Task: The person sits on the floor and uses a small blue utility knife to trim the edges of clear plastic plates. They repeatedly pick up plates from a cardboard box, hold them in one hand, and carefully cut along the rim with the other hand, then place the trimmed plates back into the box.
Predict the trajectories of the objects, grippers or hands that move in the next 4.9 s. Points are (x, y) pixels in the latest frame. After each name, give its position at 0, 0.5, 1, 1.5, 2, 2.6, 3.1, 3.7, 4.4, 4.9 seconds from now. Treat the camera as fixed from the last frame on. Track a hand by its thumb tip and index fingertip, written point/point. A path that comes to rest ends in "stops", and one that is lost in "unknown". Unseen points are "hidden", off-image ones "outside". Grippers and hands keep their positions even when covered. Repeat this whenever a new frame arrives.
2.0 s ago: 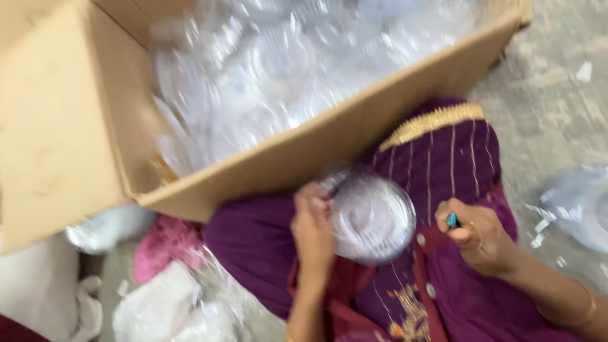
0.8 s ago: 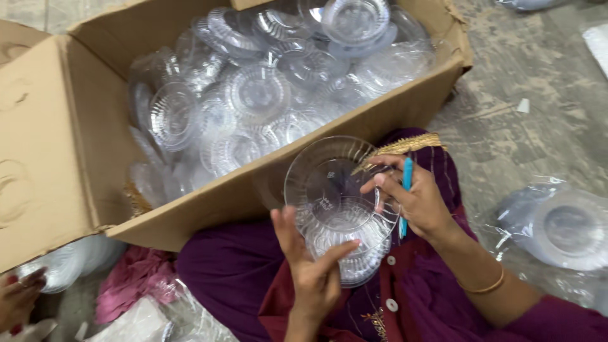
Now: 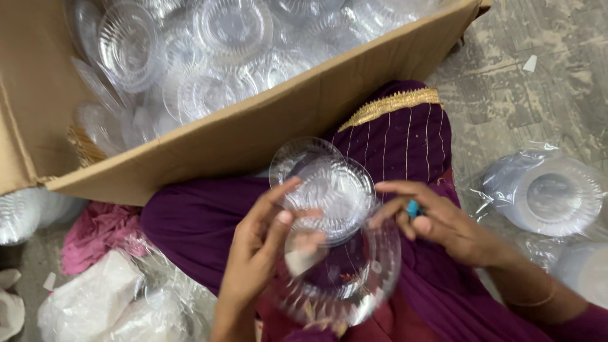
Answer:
small blue utility knife: (412, 208) (404, 229) (412, 233) (428, 254) (407, 171) (444, 126) (470, 135) (398, 51) (358, 213) (424, 161)
stack of clear plastic plates: (330, 199) (330, 199) (330, 199) (330, 199) (330, 199) (330, 199) (325, 188) (321, 196) (316, 197) (316, 197)
clear plastic plate: (337, 266) (357, 301) (364, 304) (360, 302) (286, 256) (290, 194) (323, 190) hidden hidden hidden
clear plastic plate: (306, 171) (306, 171) (306, 171) (306, 171) (306, 171) (367, 127) (389, 127) (324, 191) hidden hidden
clear plastic plate: hidden hidden hidden hidden hidden hidden hidden hidden (307, 147) (333, 181)
left hand: (292, 212)/(298, 177) (329, 241)/(355, 216) (340, 241)/(366, 220) (329, 246)/(356, 223) (225, 243)/(225, 210) (256, 181)/(259, 169) (289, 187)/(289, 150) (290, 185)/(283, 169) (290, 183)/(267, 148) (300, 215)/(281, 175)
right hand: (411, 215)/(384, 188) (461, 312)/(400, 239) (470, 311)/(414, 239) (461, 311)/(417, 248) (387, 177)/(396, 176) (414, 117)/(416, 115) (443, 126)/(443, 121) (383, 60)/(388, 44) (336, 210)/(324, 196) (392, 159)/(381, 154)

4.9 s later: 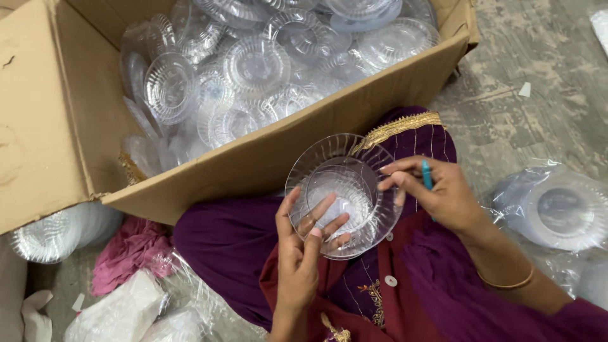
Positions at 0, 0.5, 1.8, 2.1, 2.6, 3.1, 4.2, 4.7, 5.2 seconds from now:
small blue utility knife: (427, 177) (406, 29) (389, 14) (411, 162) (434, 186) (439, 190) (381, 175) (391, 209) (419, 174)
clear plastic plate: (344, 196) (340, 211) hidden hidden hidden hidden hidden hidden hidden
clear plastic plate: hidden (386, 49) (347, 35) (345, 160) (352, 197) (350, 202) (208, 317) hidden hidden
clear plastic plate: hidden hidden hidden hidden hidden hidden hidden (166, 87) (235, 120)
left hand: (314, 227)/(296, 190) (306, 229)/(291, 199) (224, 254)/(234, 237) (311, 176)/(299, 159) (311, 196)/(294, 168) (304, 199)/(296, 172) (192, 281)/(191, 262) (203, 115)/(189, 106) (170, 131)/(158, 119)
right hand: (397, 175)/(387, 171) (384, 51)/(404, 33) (381, 20)/(372, 11) (376, 163)/(370, 149) (404, 176)/(392, 168) (414, 174)/(394, 174) (346, 184)/(333, 173) (369, 215)/(357, 210) (395, 169)/(383, 150)

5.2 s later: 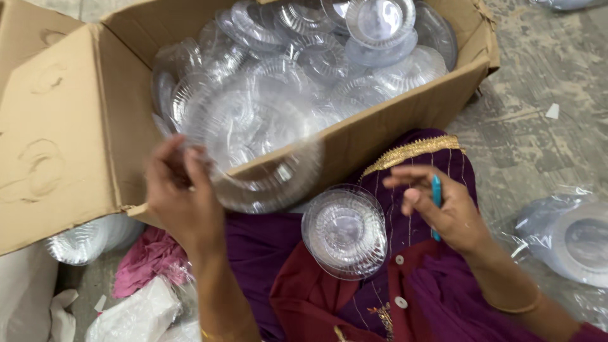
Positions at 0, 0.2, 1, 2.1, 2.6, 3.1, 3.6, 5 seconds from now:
small blue utility knife: (436, 199) (432, 201) (547, 180) (433, 218) (454, 220) (460, 201) (459, 207) (489, 150)
clear plastic plate: (255, 143) (339, 202) (338, 209) (354, 202) (356, 202) (375, 201) (372, 197) (341, 229)
clear plastic plate: (255, 143) (342, 197) (466, 157) (397, 173) stops
left hand: (195, 153)/(185, 142) (288, 194)/(276, 188) (271, 214)/(286, 197) (335, 237)/(322, 190) (340, 230)/(332, 194) (359, 227)/(353, 194) (358, 228)/(352, 194) (346, 230)/(343, 215)
right hand: (411, 194)/(399, 173) (397, 196)/(395, 168) (533, 144)/(526, 132) (406, 201)/(404, 187) (443, 251)/(437, 218) (444, 278)/(453, 210) (436, 263)/(453, 211) (455, 153)/(473, 147)

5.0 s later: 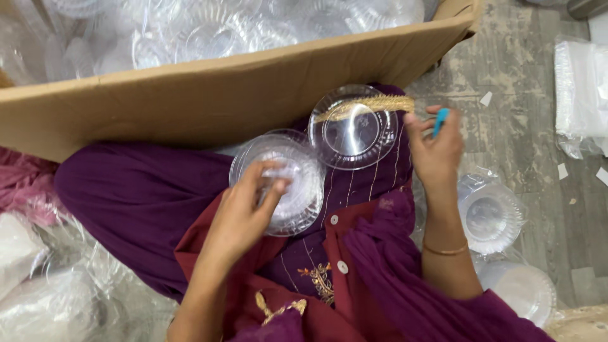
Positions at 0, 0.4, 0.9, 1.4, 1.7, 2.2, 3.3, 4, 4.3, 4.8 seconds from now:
small blue utility knife: (440, 122) (453, 148) (427, 162) (425, 163) (429, 161) (423, 170) (407, 169) (378, 183) (394, 169) (406, 156)
clear plastic plate: (353, 126) (390, 122) (328, 143) (327, 142) (335, 155) (327, 149) (317, 137) (296, 117) (313, 114) (320, 126)
left hand: (284, 182)/(282, 165) (279, 157)/(280, 130) (304, 171)/(314, 140) (303, 183)/(307, 144) (301, 187)/(315, 154) (295, 185)/(311, 153) (298, 182)/(302, 145) (300, 172)/(289, 131) (309, 165)/(299, 124) (306, 164)/(296, 126)
right hand: (409, 118)/(426, 116) (433, 125)/(435, 120) (448, 148)/(428, 127) (388, 228)/(409, 171) (406, 242)/(421, 169) (381, 204)/(412, 178) (376, 228)/(398, 173) (346, 222)/(369, 176) (344, 217)/(378, 160) (367, 209)/(389, 145)

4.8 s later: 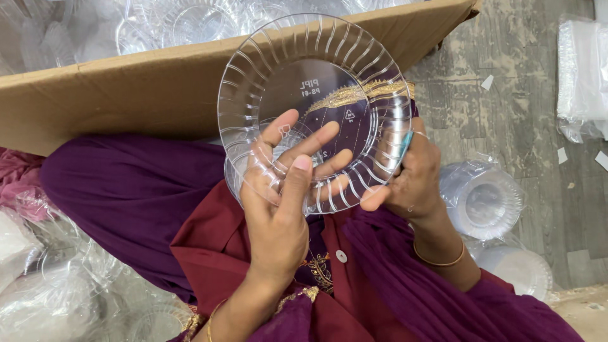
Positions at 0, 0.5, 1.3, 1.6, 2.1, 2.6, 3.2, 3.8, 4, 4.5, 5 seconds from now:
small blue utility knife: (405, 144) (393, 150) (368, 149) (345, 149) (314, 152) (342, 144) (335, 138) (334, 133) (348, 163) (360, 155) (451, 146)
clear plastic plate: (314, 114) (303, 112) (290, 111) (277, 114) (246, 108) (258, 102) (286, 164) hidden hidden hidden hidden
clear plastic plate: hidden hidden hidden hidden hidden hidden hidden (280, 72) (294, 106) (294, 146) (259, 146)
clear plastic plate: hidden hidden hidden hidden hidden hidden hidden (280, 72) (294, 106) (300, 145) (414, 97)
left hand: (301, 154)/(290, 115) (298, 157)/(283, 119) (293, 147)/(271, 114) (282, 147)/(258, 112) (254, 142)/(226, 109) (251, 127)/(236, 101) outside (232, 115)/(258, 94) (259, 158)/(285, 141) (244, 175)/(245, 134) (201, 180)/(199, 135)
right hand: (365, 199)/(386, 133) (350, 200)/(381, 140) (322, 195)/(355, 141) (302, 188)/(341, 147) (276, 185)/(311, 152) (322, 146)/(332, 141) (318, 136)/(328, 134) (332, 88)/(312, 71) (345, 112)/(319, 87) (327, 134)/(336, 115) (460, 106)/(450, 100)

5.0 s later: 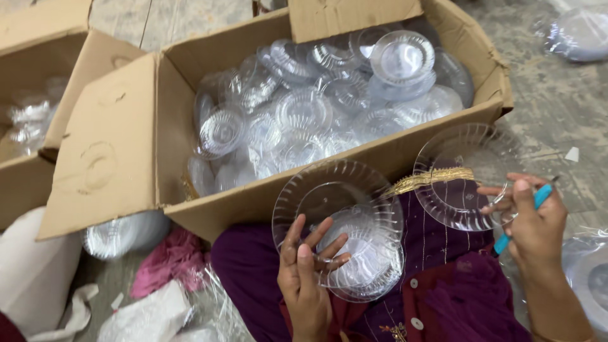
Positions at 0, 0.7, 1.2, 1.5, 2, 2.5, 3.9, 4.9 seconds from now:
small blue utility knife: (524, 217) (513, 224) (448, 256) (478, 243) (452, 233) (422, 237) (475, 242) (435, 242)
clear plastic plate: (338, 223) (348, 228) (377, 229) (366, 228) (378, 234) (363, 250) hidden hidden
clear plastic plate: (470, 177) (462, 179) (382, 229) (366, 228) (378, 234) (363, 250) hidden hidden
clear plastic plate: hidden hidden hidden hidden hidden hidden (369, 253) (340, 247)
clear plastic plate: hidden hidden hidden hidden hidden hidden (396, 232) (344, 245)
left hand: (301, 248)/(300, 219) (296, 249)/(297, 219) (352, 244)/(351, 215) (337, 241)/(341, 219) (310, 236)/(294, 207) (206, 156)/(197, 153) (318, 238)/(322, 222) (274, 243)/(283, 222)
right hand: (518, 179)/(509, 175) (501, 189)/(506, 171) (433, 228)/(420, 211) (472, 215)/(455, 202) (423, 232)/(416, 221) (401, 242)/(403, 224) (443, 219)/(443, 209) (404, 232)/(395, 223)

